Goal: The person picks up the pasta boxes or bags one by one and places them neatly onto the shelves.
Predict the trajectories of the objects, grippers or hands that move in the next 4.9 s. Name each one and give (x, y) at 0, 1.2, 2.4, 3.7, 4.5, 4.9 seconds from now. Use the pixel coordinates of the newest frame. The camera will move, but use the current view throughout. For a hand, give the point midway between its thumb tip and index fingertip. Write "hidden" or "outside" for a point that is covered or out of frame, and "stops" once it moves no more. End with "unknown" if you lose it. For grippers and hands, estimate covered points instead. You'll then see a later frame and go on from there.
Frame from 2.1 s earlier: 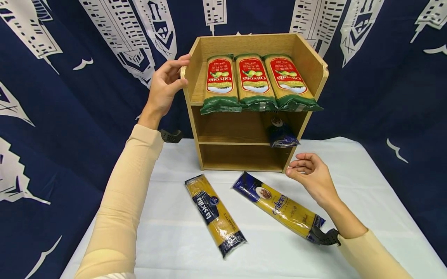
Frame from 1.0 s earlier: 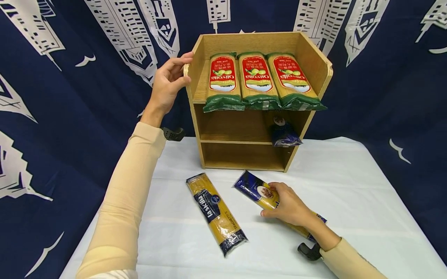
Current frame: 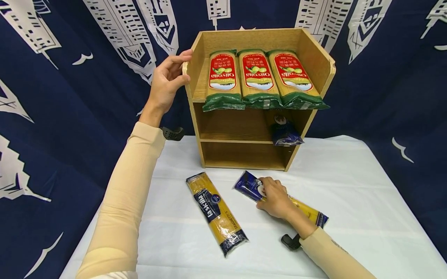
yellow and blue Ankara spaghetti bag: (281, 201) (290, 213) (291, 215) (283, 199) (283, 194) (285, 195)
right hand: (263, 191) (279, 222) (292, 229) (274, 206) (275, 196) (277, 199)

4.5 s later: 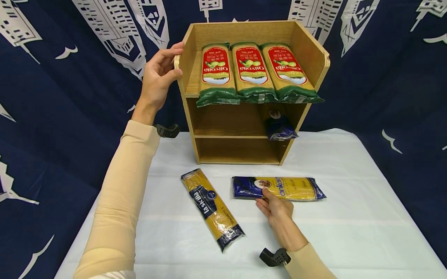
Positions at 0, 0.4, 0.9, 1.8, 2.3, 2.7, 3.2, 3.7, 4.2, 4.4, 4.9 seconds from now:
yellow and blue Ankara spaghetti bag: (279, 188) (281, 189) (283, 191) (286, 197) (290, 196) (282, 192) (271, 177) (260, 160) (259, 144) (256, 139) (255, 137)
right hand: (270, 191) (272, 193) (276, 193) (284, 202) (291, 202) (289, 204) (280, 186) (270, 168) (269, 149) (267, 145) (267, 142)

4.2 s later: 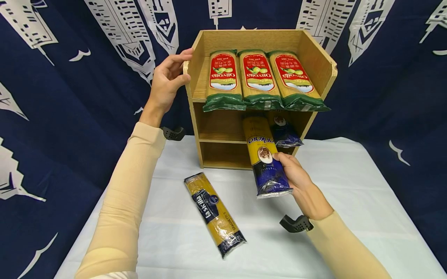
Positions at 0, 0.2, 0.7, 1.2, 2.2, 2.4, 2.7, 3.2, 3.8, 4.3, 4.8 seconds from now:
yellow and blue Ankara spaghetti bag: (263, 150) (261, 145) (260, 142) (259, 143) (257, 145) (256, 139) (255, 133) (255, 130) (256, 132) (255, 128) (255, 123)
right hand: (274, 155) (272, 151) (272, 148) (271, 156) (264, 172) (264, 165) (264, 158) (269, 158) (260, 172) (252, 163) (254, 149)

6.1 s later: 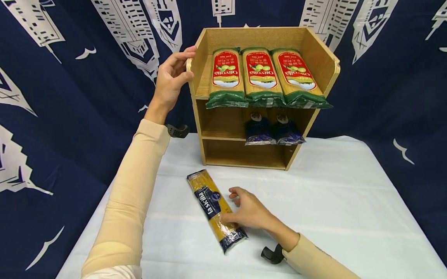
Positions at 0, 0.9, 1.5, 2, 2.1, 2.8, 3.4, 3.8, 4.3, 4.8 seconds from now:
La Sicilia spaghetti bag: (216, 209) (214, 209) (217, 206) (215, 207) (216, 206) (216, 210) (224, 209) (228, 203) (233, 184) (233, 159)
right hand: (229, 202) (228, 225) (234, 223) (232, 224) (231, 224) (229, 231) (234, 234) (239, 230) (242, 213) (238, 185)

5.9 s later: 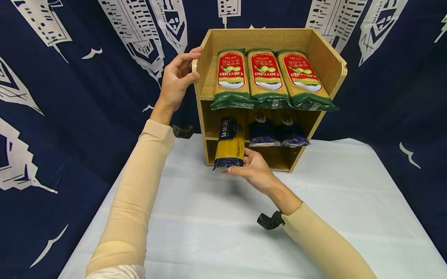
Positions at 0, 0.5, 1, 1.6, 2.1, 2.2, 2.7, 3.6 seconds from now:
La Sicilia spaghetti bag: (230, 136) (230, 129) (231, 130) (230, 128) (232, 122) stops
right hand: (236, 159) (242, 151) (233, 169) (227, 170) (230, 155) (230, 153) (230, 144) unknown

